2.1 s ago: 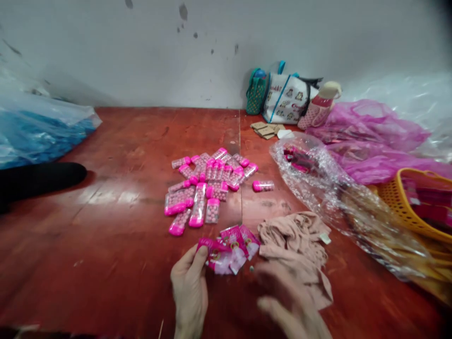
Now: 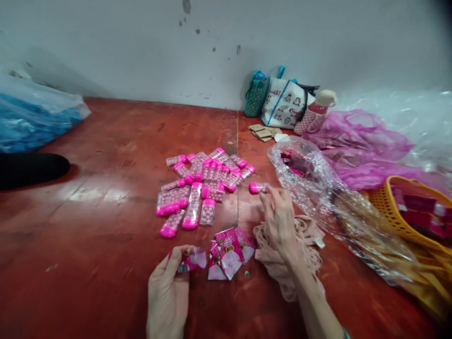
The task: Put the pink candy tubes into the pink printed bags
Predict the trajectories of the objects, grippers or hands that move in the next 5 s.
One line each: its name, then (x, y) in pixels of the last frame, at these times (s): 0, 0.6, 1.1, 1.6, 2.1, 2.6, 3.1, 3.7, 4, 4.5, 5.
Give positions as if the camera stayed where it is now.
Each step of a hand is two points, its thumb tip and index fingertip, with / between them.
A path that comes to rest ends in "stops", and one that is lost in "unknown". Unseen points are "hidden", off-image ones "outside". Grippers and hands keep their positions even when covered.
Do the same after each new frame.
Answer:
pink printed plastic bag: (191, 260) (165, 249) (173, 252) (177, 255) (182, 255) (184, 255) (188, 256) (186, 241) (188, 241) stops
candy tube with pink cap: (259, 188) (216, 231) (207, 251) (209, 254) (217, 254) (214, 263) (218, 266) (213, 263) (208, 266) (204, 259) (200, 262)
left hand: (183, 248)/(185, 247) (151, 243)/(160, 236) (164, 246)/(170, 240) (169, 246)/(175, 239) (174, 246)/(185, 240) (178, 246)/(187, 240) (190, 250)/(193, 239) (194, 251)/(201, 245) (191, 255)/(202, 248) (199, 248)/(204, 248) (200, 252)/(203, 253)
right hand: (264, 198)/(261, 190) (214, 230)/(219, 230) (203, 254)/(207, 252) (202, 259)/(208, 255) (209, 259)/(216, 254) (205, 263)/(207, 265) (210, 269)/(206, 256) (204, 269)/(204, 248) (200, 274)/(196, 275) (204, 269)/(199, 269) (206, 265)/(196, 269)

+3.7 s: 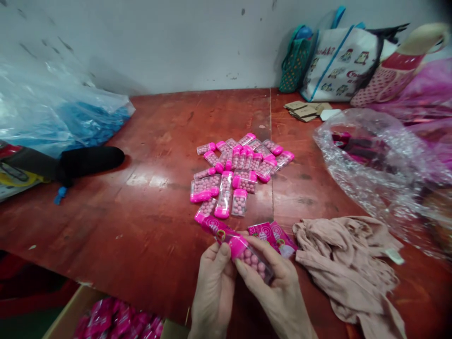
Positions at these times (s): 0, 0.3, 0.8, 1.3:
candy tube with pink cap: (250, 259) (244, 262) (239, 252) (235, 255)
left hand: (229, 244)/(235, 237) (226, 249)/(237, 241) (234, 241)/(239, 242) (236, 245)/(238, 246)
right hand: (240, 264)/(239, 242) (236, 269)/(232, 268) (240, 264)/(234, 261) (242, 261)/(231, 260)

